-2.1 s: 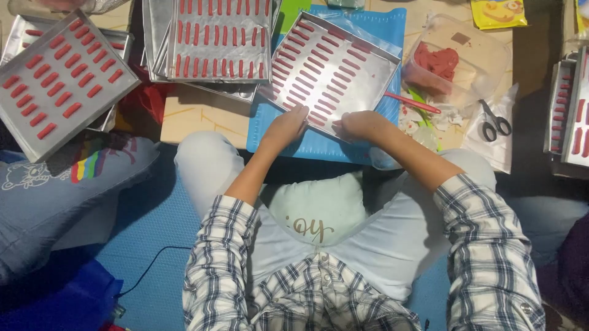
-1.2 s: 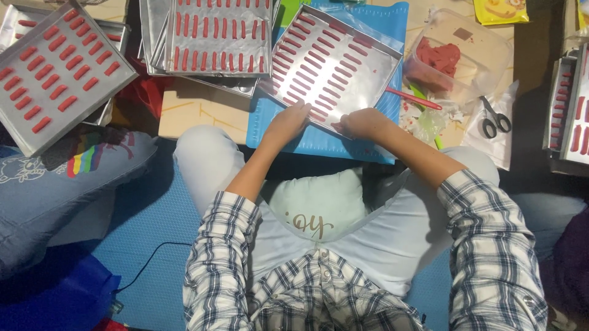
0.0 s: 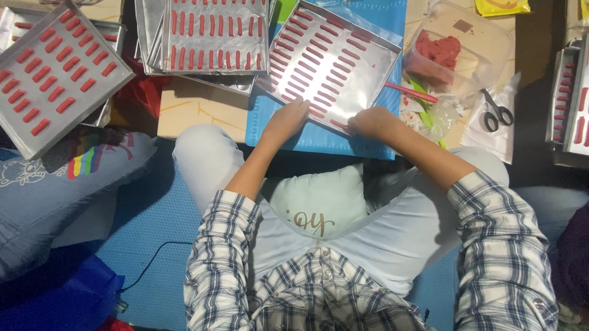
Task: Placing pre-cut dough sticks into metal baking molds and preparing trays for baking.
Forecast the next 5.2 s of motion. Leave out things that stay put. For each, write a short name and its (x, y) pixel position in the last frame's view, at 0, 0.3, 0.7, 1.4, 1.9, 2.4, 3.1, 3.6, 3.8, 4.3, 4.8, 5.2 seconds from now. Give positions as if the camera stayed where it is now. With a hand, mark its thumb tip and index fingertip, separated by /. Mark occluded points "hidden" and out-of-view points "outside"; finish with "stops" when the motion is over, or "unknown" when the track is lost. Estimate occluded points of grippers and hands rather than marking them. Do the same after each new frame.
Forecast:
clear piping bag of red dough: (370, 127) (371, 128) (371, 128) (367, 128) (373, 126) (361, 121) (356, 122) (358, 122) (360, 122) (366, 124) stops
right hand: (356, 126)/(355, 131) (361, 126)/(355, 131) (361, 128)/(356, 131) (350, 128)/(358, 129) (354, 124)/(362, 127) (345, 122)/(351, 119) (339, 124)/(347, 120) (341, 125)/(349, 123) (342, 125)/(350, 123) (350, 125)/(353, 126) stops

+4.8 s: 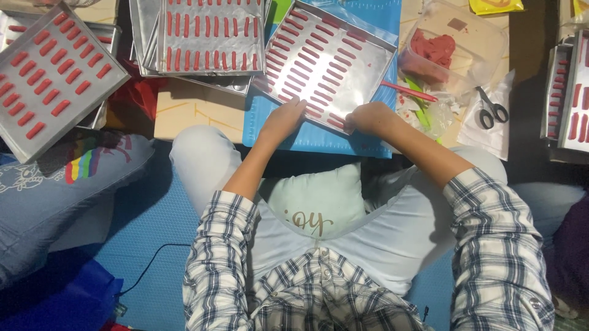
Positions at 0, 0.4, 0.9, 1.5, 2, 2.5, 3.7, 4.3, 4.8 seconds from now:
clear piping bag of red dough: (367, 123) (366, 123) (364, 123) (388, 123) (341, 122) (339, 124) (333, 117) (305, 119) (315, 123)
red silicone spatula: (400, 88) (400, 88) (400, 88) (400, 88) (400, 88) (400, 88) (392, 66) (380, 100) (334, 127)
left hand: (303, 117)/(304, 107) (301, 116)/(304, 106) (301, 115)/(305, 105) (310, 122)/(309, 114) (330, 142)/(331, 120) (324, 133)/(327, 118) (318, 116)/(323, 96) (282, 87)/(283, 68) (310, 97)/(321, 81)
right hand: (354, 125)/(351, 126) (353, 125)/(352, 126) (351, 128)/(357, 125) (368, 97)/(368, 105) (368, 72)/(357, 89) (432, 76)/(435, 75) (372, 112)/(369, 105) (402, 106)/(385, 114) (350, 126)/(353, 128)

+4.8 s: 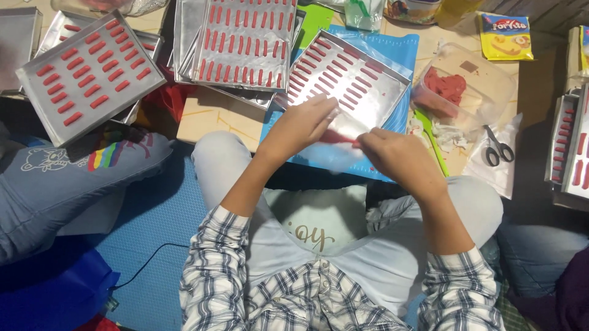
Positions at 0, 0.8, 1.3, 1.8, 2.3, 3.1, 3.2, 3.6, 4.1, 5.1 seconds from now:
clear piping bag of red dough: (331, 138) (315, 125) (324, 118) (327, 129) (324, 124) (330, 124) (331, 124) (325, 121) (315, 103) (354, 144)
red silicone spatula: (350, 142) hidden hidden hidden hidden (347, 134) (345, 131) (355, 128) (417, 108) (408, 119)
left hand: (330, 114)/(341, 101) (354, 141)/(366, 130) (345, 137)/(350, 139) (351, 142)/(353, 148) (362, 165)/(366, 160) (329, 131)/(329, 125) (324, 133)/(322, 125) (322, 124)/(310, 108) (292, 100)/(302, 91) (348, 140)/(356, 118)
right hand: (364, 144)/(366, 146) (361, 138)/(364, 142) (362, 134)/(364, 139) (367, 131)/(366, 135) (368, 139)/(370, 132) (375, 139)/(370, 142) (372, 138)/(371, 139) (384, 139)/(383, 140) (411, 120)/(440, 105) (386, 126)/(384, 133)

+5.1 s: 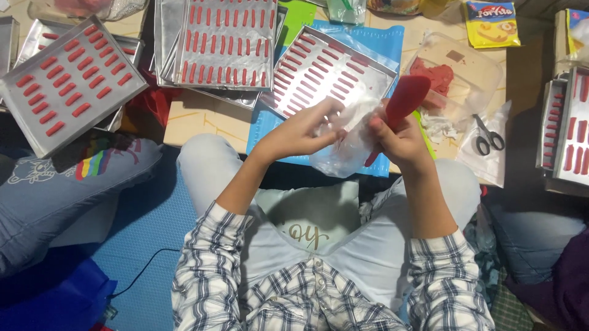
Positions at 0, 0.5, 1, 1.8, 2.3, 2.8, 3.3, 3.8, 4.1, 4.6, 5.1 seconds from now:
clear piping bag of red dough: (344, 140) (311, 123) (315, 122) (305, 122) (306, 133) (313, 147) (319, 155) (314, 156) (333, 141) (321, 138) (314, 128)
red silicone spatula: (396, 112) (438, 81) (349, 123) hidden hidden hidden hidden hidden hidden hidden hidden
left hand: (338, 136)/(345, 113) (304, 99)/(312, 100) (308, 94)/(317, 91) (345, 134)/(358, 128) (352, 140)/(355, 151) (372, 163)/(369, 177) (382, 181)/(375, 190) (404, 205)/(398, 213) (355, 214)/(363, 214) (329, 151)/(328, 136) (318, 131)/(314, 117)
right hand: (375, 120)/(373, 127) (443, 87)/(420, 88) (363, 131)/(356, 123) (352, 135)/(351, 132) (351, 141)/(354, 139) (355, 162)/(353, 153) (357, 165)/(343, 152) (350, 160)/(341, 152) (361, 156)/(356, 147) (352, 148)/(344, 147) (362, 141)/(358, 144)

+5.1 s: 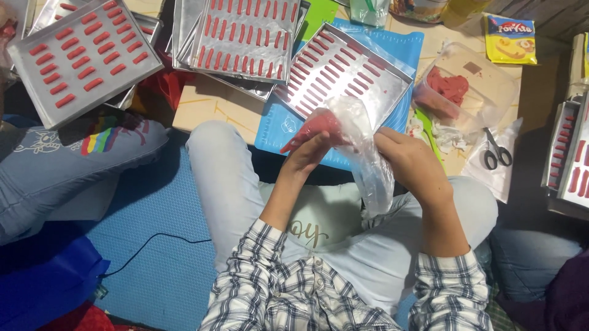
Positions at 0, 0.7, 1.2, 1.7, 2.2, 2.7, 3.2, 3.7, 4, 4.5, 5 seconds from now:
clear piping bag of red dough: (333, 127) (303, 124) (317, 124) (319, 124) (342, 135) (345, 141) (337, 138) (314, 126) (329, 132) (329, 130) (331, 138)
red silicone spatula: hidden (370, 141) (341, 140) (345, 140) (358, 148) (360, 152) (359, 151) (391, 134) (421, 115) (425, 128) (430, 131)
left hand: (337, 131)/(334, 116) (285, 109)/(292, 96) (295, 115)/(302, 99) (298, 113)/(305, 100) (324, 127)/(333, 126) (319, 124)/(332, 115) (305, 114)/(319, 105) (324, 132)/(311, 99) (331, 142)/(330, 123) (333, 135)/(331, 113) (317, 116)/(332, 118)
right hand: (380, 144)/(375, 148) (384, 147)/(387, 141) (365, 153)/(371, 155) (363, 155)/(369, 151) (363, 152)/(367, 149) (357, 158)/(354, 137) (357, 160)/(374, 158) (395, 141)/(395, 139) (422, 123)/(422, 116) (419, 130)/(435, 117) (352, 133)/(348, 113)

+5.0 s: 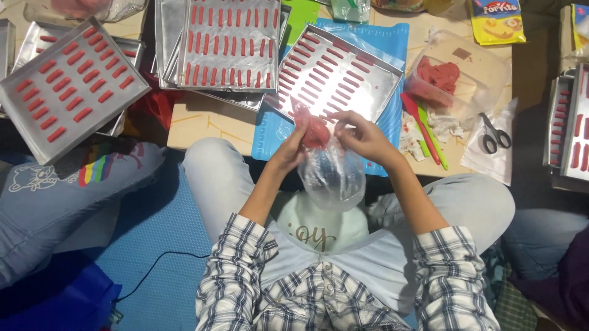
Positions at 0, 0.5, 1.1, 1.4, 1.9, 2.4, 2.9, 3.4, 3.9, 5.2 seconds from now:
clear piping bag of red dough: (319, 141) (288, 114) (318, 136) (318, 132) (318, 134) (323, 137) (325, 139) (326, 139) (323, 139) (329, 149)
left hand: (303, 121)/(319, 120) (285, 110)/(282, 100) (316, 151)/(317, 137) (315, 145)/(312, 128) (315, 146)/(309, 134) (323, 153)/(321, 134) (316, 145)/(322, 142) (326, 148)/(316, 141) (330, 145)/(317, 135) (327, 160)/(317, 157)
right hand: (340, 134)/(333, 114) (358, 134)/(355, 132) (324, 149)/(322, 123) (325, 145)/(328, 139) (326, 152)/(330, 140) (331, 138)/(332, 142) (331, 152)/(326, 143) (333, 141)/(333, 143) (327, 146)/(329, 141) (320, 163)/(324, 118)

